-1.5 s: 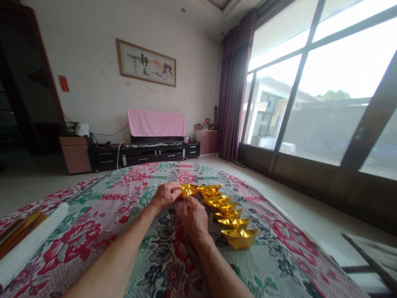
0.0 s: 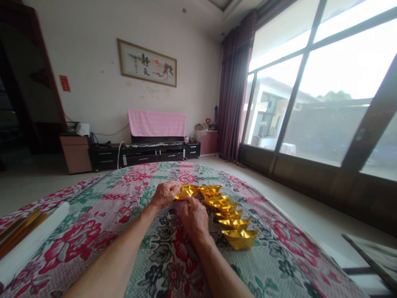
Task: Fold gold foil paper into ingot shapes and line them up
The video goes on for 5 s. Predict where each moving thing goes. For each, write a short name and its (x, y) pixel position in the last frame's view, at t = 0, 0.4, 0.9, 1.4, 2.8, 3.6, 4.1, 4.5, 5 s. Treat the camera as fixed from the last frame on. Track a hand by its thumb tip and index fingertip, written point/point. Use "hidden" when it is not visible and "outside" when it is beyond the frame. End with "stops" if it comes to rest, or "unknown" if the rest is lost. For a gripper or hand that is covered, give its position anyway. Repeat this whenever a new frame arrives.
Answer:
left hand: (179, 186)/(183, 187) (179, 187)/(183, 187) (179, 186)/(182, 186) (181, 185)/(184, 188) (183, 185)/(185, 188) (178, 185)/(179, 184) (179, 198)/(181, 196) stops

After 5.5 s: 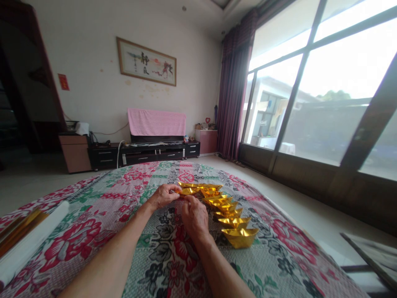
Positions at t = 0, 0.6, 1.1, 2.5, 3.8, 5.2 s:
left hand: (178, 196)/(181, 193) (178, 196)/(181, 191) (178, 196)/(181, 192) (176, 192)/(179, 187) (178, 189)/(178, 189) (143, 224)/(149, 216)
right hand: (188, 202)/(183, 200) (188, 201)/(183, 200) (188, 201)/(184, 201) (188, 201)/(184, 201) (188, 201)/(184, 203) (175, 216)/(173, 221)

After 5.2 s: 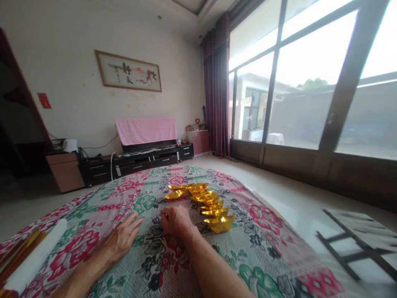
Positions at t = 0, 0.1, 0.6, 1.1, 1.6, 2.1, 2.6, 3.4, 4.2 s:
gold foil sheet with white back: (38, 252) (38, 252) (38, 252) (38, 252) (38, 252) (38, 252) (38, 252) (38, 252) (48, 235)
left hand: (138, 227)/(143, 220) (136, 229)/(142, 221) (137, 229)/(142, 221) (138, 228)/(143, 222) (138, 228)/(142, 222) (137, 230)/(142, 223) (136, 231)/(141, 223) (134, 229)/(139, 232) (39, 244)/(43, 239)
right hand: (165, 216)/(165, 220) (165, 216)/(165, 220) (164, 217)/(165, 222) (164, 217)/(165, 222) (164, 217)/(165, 222) (164, 216)/(165, 221) (165, 214)/(165, 220) (162, 213)/(163, 218) (122, 237)/(116, 238)

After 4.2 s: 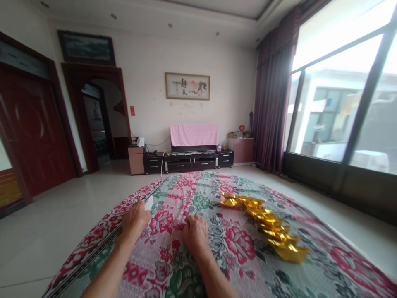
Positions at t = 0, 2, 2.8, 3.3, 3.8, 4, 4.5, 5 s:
gold foil sheet with white back: (148, 204) (177, 207) (197, 214) (201, 214) (201, 211) (199, 211) stops
left hand: (146, 209)/(145, 206) (180, 211)/(180, 215) (196, 224)/(200, 226) (197, 230)/(200, 228) (191, 220)/(195, 217) (185, 214)/(184, 206) (189, 203)/(186, 202) (186, 203)/(185, 204)

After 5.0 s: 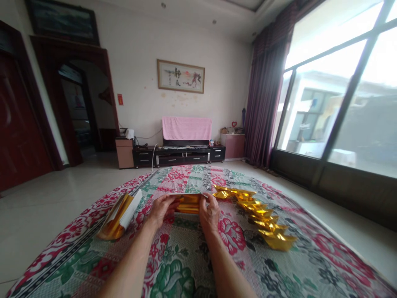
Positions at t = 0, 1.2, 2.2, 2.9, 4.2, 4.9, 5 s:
gold foil sheet with white back: (187, 204) (203, 233) (205, 222) (197, 236) (207, 229) (205, 223) (205, 223)
right hand: (205, 197)/(202, 195) (223, 247)/(212, 242) (224, 226)/(218, 226) unknown

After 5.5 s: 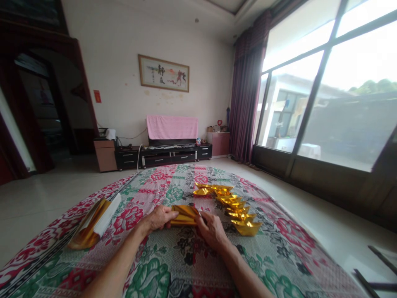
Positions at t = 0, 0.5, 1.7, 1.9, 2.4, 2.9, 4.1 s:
left hand: (180, 213)/(175, 221) (180, 214)/(176, 220) (180, 207)/(180, 206) (179, 205)/(177, 207) (177, 204)/(176, 208) unknown
right hand: (198, 216)/(198, 225) (201, 215)/(203, 206) (197, 205)/(199, 196) (196, 206)/(199, 196) (199, 206)/(196, 203) (201, 203)/(197, 199) (202, 203)/(198, 201)

